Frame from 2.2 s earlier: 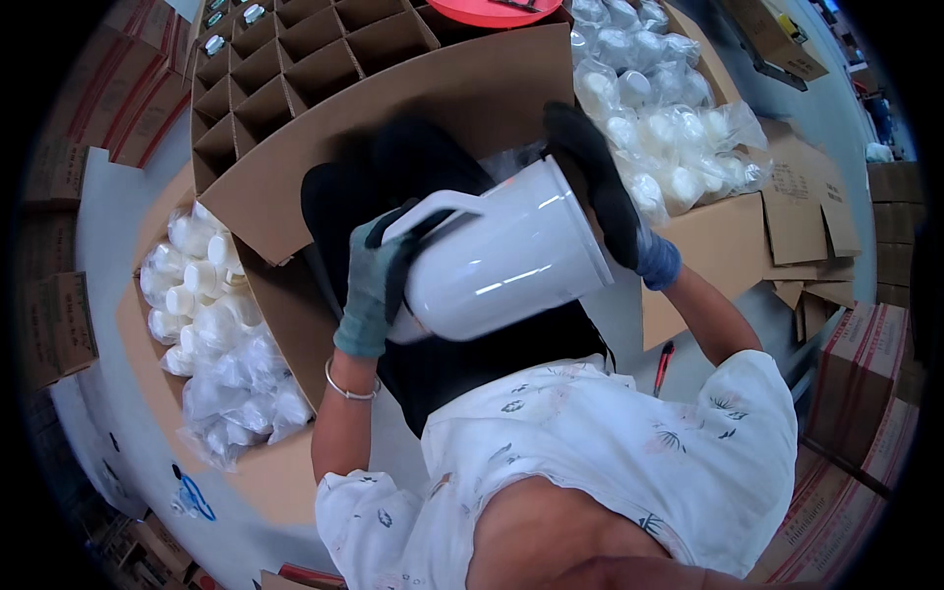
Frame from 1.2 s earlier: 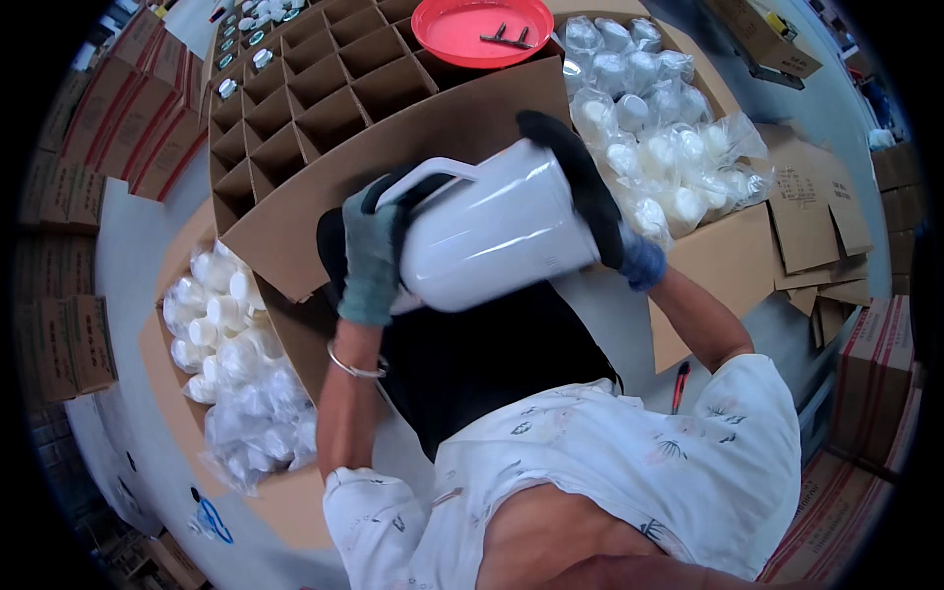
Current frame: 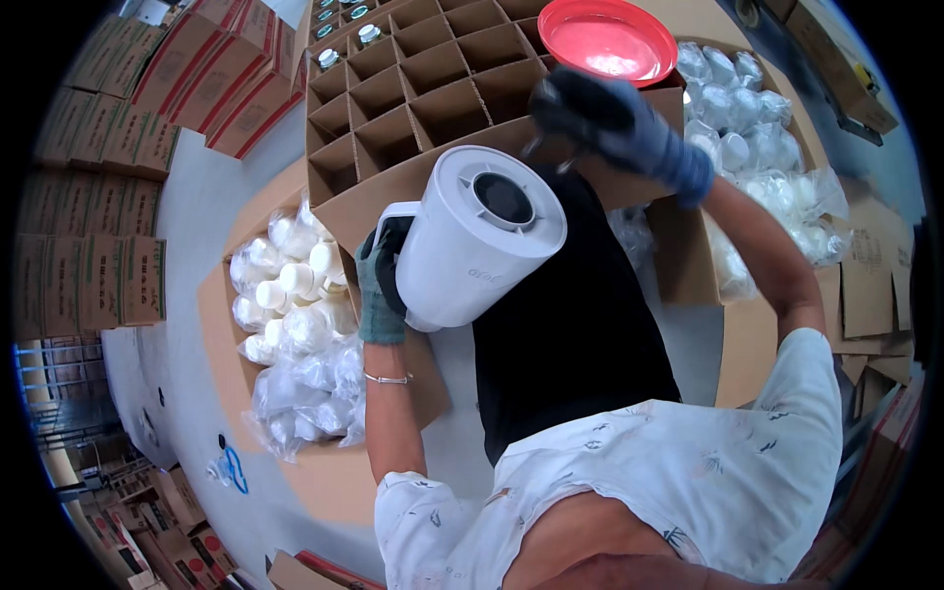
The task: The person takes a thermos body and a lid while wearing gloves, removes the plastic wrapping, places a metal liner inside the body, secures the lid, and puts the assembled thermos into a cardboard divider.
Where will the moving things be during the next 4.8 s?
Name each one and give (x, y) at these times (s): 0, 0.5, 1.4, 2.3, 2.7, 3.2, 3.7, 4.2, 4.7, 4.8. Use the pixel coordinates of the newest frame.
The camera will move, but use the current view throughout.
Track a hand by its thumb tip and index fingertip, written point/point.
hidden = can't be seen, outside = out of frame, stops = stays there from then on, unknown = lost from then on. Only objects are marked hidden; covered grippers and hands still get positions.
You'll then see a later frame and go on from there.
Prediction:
white thermos with handle: (472, 240) (490, 231) (584, 352) (569, 335) (560, 344) (560, 344) (560, 344) (565, 346) (396, 379) (309, 355)
two-pronged metal tool: (552, 147) (556, 142) (626, 51) stops
clear plastic bag: hidden hidden hidden (785, 159) (708, 93) (494, 79) (578, 204) (567, 317) (397, 380) (307, 360)
left hand: (396, 237)/(409, 223) (418, 257)/(422, 241) (550, 346)/(561, 307) (526, 258)/(518, 225) (571, 190)/(543, 103) (476, 140)/(462, 100) (507, 322)/(511, 297) (511, 374)/(492, 330) (419, 425)/(410, 409) (346, 390)/(347, 377)
right hand: (568, 136)/(548, 79) (531, 164)/(526, 163) (540, 264)/(537, 222) (784, 148)/(784, 152) outside (463, 102)/(427, 32) (620, 245)/(623, 217) (651, 400)/(638, 386) (455, 363)/(427, 355) (389, 339)/(367, 331)

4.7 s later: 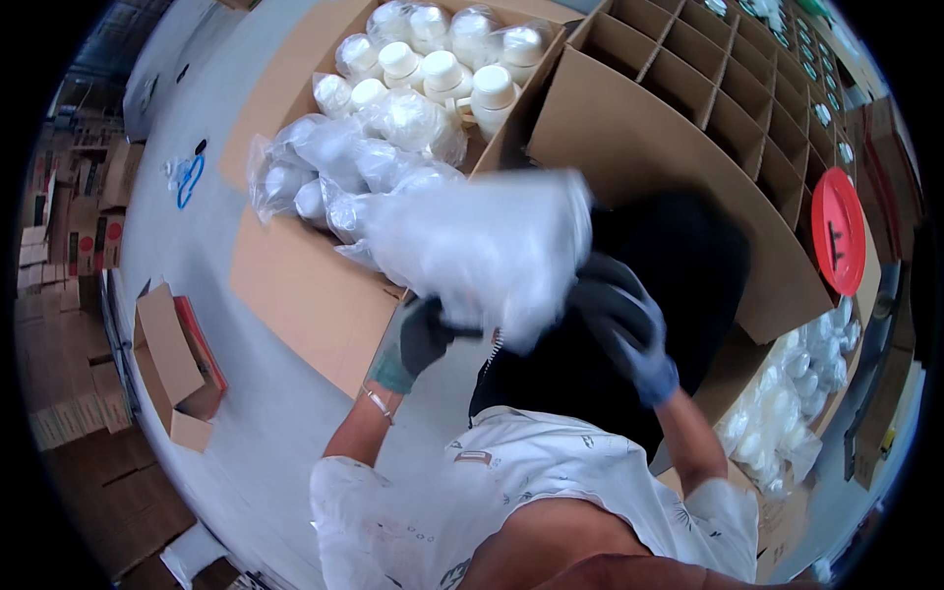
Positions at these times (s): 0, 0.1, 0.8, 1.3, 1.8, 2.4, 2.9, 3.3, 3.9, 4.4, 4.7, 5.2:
white thermos with handle: (479, 254) (411, 150) (451, 174) (465, 146) (462, 142) hidden hidden hidden hidden hidden hidden hidden
clear plastic bag: (465, 251) (397, 151) (455, 168) (469, 141) (465, 138) hidden hidden hidden hidden hidden hidden hidden
cream thermos in plastic wrap: (413, 125) (413, 125) (413, 125) (426, 129) (421, 34) (802, 323) (865, 320) (851, 329) (800, 381) stops
white thermos body with handle: (797, 369) (797, 369) (797, 369) (797, 369) (797, 369) (797, 369) (797, 369) (817, 392) (773, 459) (700, 326) (703, 369) (678, 384)
round thermos base cap with black center: hidden hidden hidden hidden hidden hidden hidden hidden hidden (746, 267) (740, 335) (715, 334)
white thermos cup lid: hidden hidden hidden hidden hidden (809, 377) (809, 377) (821, 408) (731, 514) (656, 400) (652, 403) (645, 409)
left hand: (452, 310)/(457, 288) (411, 214)/(420, 203) (443, 140)/(449, 137) (436, 151)/(435, 149) (390, 70)/(394, 60) (741, 316)/(758, 302) (834, 322)/(836, 313) (826, 336)/(829, 326) (791, 362)/(790, 355) (690, 201)/(701, 215) (732, 270)/(738, 279) (722, 304)/(739, 291)
right hand: (595, 313)/(582, 283) (521, 219)/(508, 191) (478, 162)/(470, 129) (465, 171)/(458, 135) (481, 123)/(492, 92) (803, 370)/(816, 370) (806, 374)/(817, 367) (804, 403)/(827, 410) (744, 514)/(745, 510) (736, 397)/(765, 370) (718, 365)/(742, 343) (669, 367)/(691, 341)

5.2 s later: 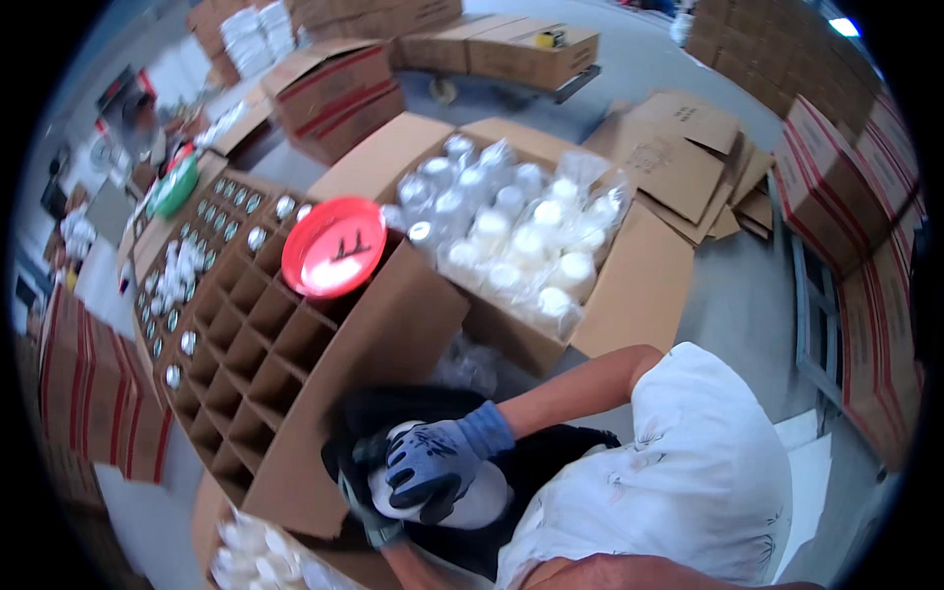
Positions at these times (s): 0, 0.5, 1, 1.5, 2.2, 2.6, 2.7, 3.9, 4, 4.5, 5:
white thermos body with handle: (450, 487) (434, 470) (444, 480) (425, 479) (404, 471) (394, 475) (406, 477) (418, 466) (418, 466) (437, 534) (399, 522)
round thermos base cap with black center: (395, 469) (378, 453) (409, 474) (357, 458) (264, 434) (257, 339) (266, 336) stops
shiny silver thermos liner: hidden hidden hidden hidden hidden hidden hidden (268, 386) (267, 415) (379, 569) hidden
white thermos cup lid: (490, 492) (495, 498) (495, 498) (495, 498) (495, 498) (495, 498) (495, 498) (495, 498) (495, 498) (507, 488) (459, 462)
left hand: (379, 448)/(370, 424) (351, 492)/(345, 469) (364, 491)/(371, 463) (328, 489)/(324, 460) (280, 467)/(263, 432) (376, 460)/(348, 413) (392, 465)/(366, 419) (297, 415)/(211, 397) (277, 444)/(208, 420) (393, 544)/(343, 532) (425, 548)/(370, 542)
right hand: (424, 514)/(400, 498) (398, 425)/(358, 392) (420, 442)/(379, 418) (393, 437)/(367, 431) (294, 443)/(259, 416) (261, 344)/(263, 320) (260, 325)/(261, 304) (347, 350)/(331, 342) (346, 391)/(330, 386) (514, 498)/(467, 454) (488, 476)/(437, 478)

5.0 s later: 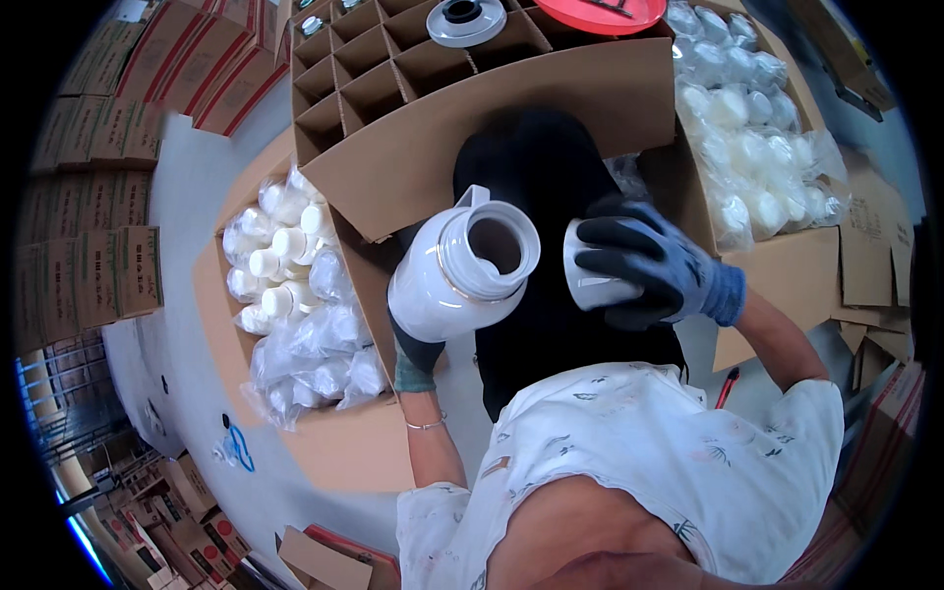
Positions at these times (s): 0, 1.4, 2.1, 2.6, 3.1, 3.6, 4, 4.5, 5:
white thermos body with handle: (457, 274) (437, 274) (448, 252) (548, 261) (539, 249) (539, 249) (539, 249) (553, 269) (559, 279)
round thermos base cap with black center: (466, 19) (466, 19) (466, 19) (450, 21) (406, 61) (456, 91) (442, 84) (532, 200) (543, 215)
shiny silver thermos liner: hidden (457, 246) (502, 227) (544, 211) (541, 211) (541, 211) (541, 211) hidden hidden
white thermos cup lid: (602, 264) (573, 321) (546, 231) (569, 337) (573, 329) (573, 329) (573, 329) (572, 335) hidden
left hand: (454, 316)/(412, 275) (445, 267)/(429, 236) (404, 251)/(405, 219) (541, 225)/(537, 209) (434, 76)/(395, 47) (497, 127)/(419, 70) (447, 113)/(409, 71) (521, 228)/(519, 190) (536, 246)/(528, 216)
right hand: (613, 302)/(583, 261) (581, 331)/(542, 282) (543, 231)/(537, 190) (449, 30)/(429, 7) (411, 85)/(396, 42) (463, 125)/(431, 75) (444, 61)/(404, 74) (509, 167)/(497, 155) (521, 207)/(492, 189)

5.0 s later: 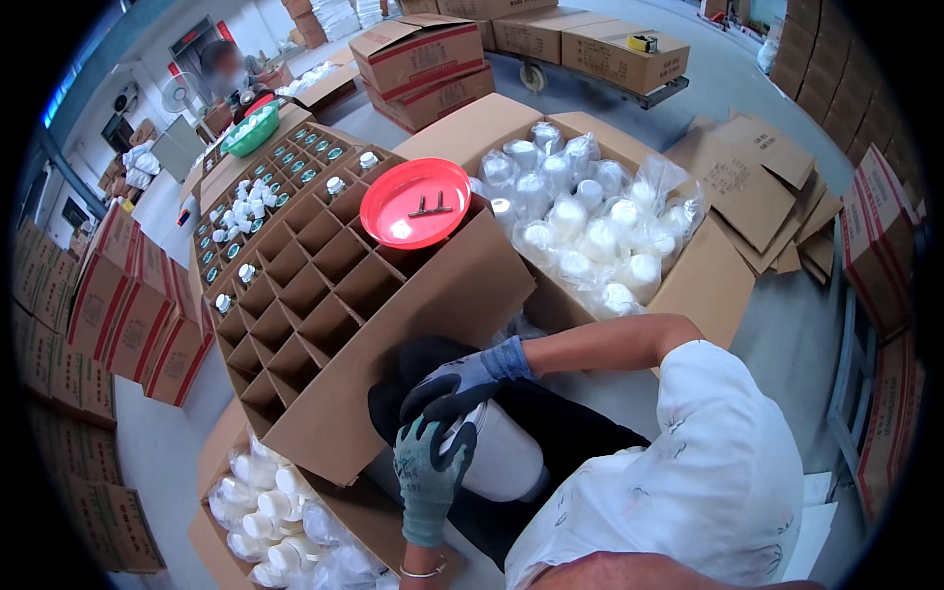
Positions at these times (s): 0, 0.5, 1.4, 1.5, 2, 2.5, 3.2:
two-pronged metal tool: (431, 209) (431, 209) (431, 209) (431, 209) (431, 209) (431, 209) (388, 206)
white thermos body with handle: (496, 451) (489, 450) (532, 441) (503, 405) (492, 390) (446, 378) (385, 433)
round thermos base cap with black center: (450, 417) (445, 424) (567, 397) (557, 360) (531, 341) (476, 326) (379, 394)
white thermos cup lid: hidden hidden (483, 508) (409, 465) (439, 470) hidden hidden
left hand: (458, 441)/(441, 422) (459, 458)/(430, 424) (479, 456)/(470, 429) (497, 449)/(503, 417) (434, 408)/(430, 385) (383, 409)/(380, 379) (316, 451)/(335, 440)
right hand: (430, 420)/(407, 415) (434, 428)/(406, 425) (554, 396)/(514, 375) (529, 354)/(506, 361) (514, 315)/(492, 318) (449, 301)/(420, 301) (384, 199)/(375, 196)

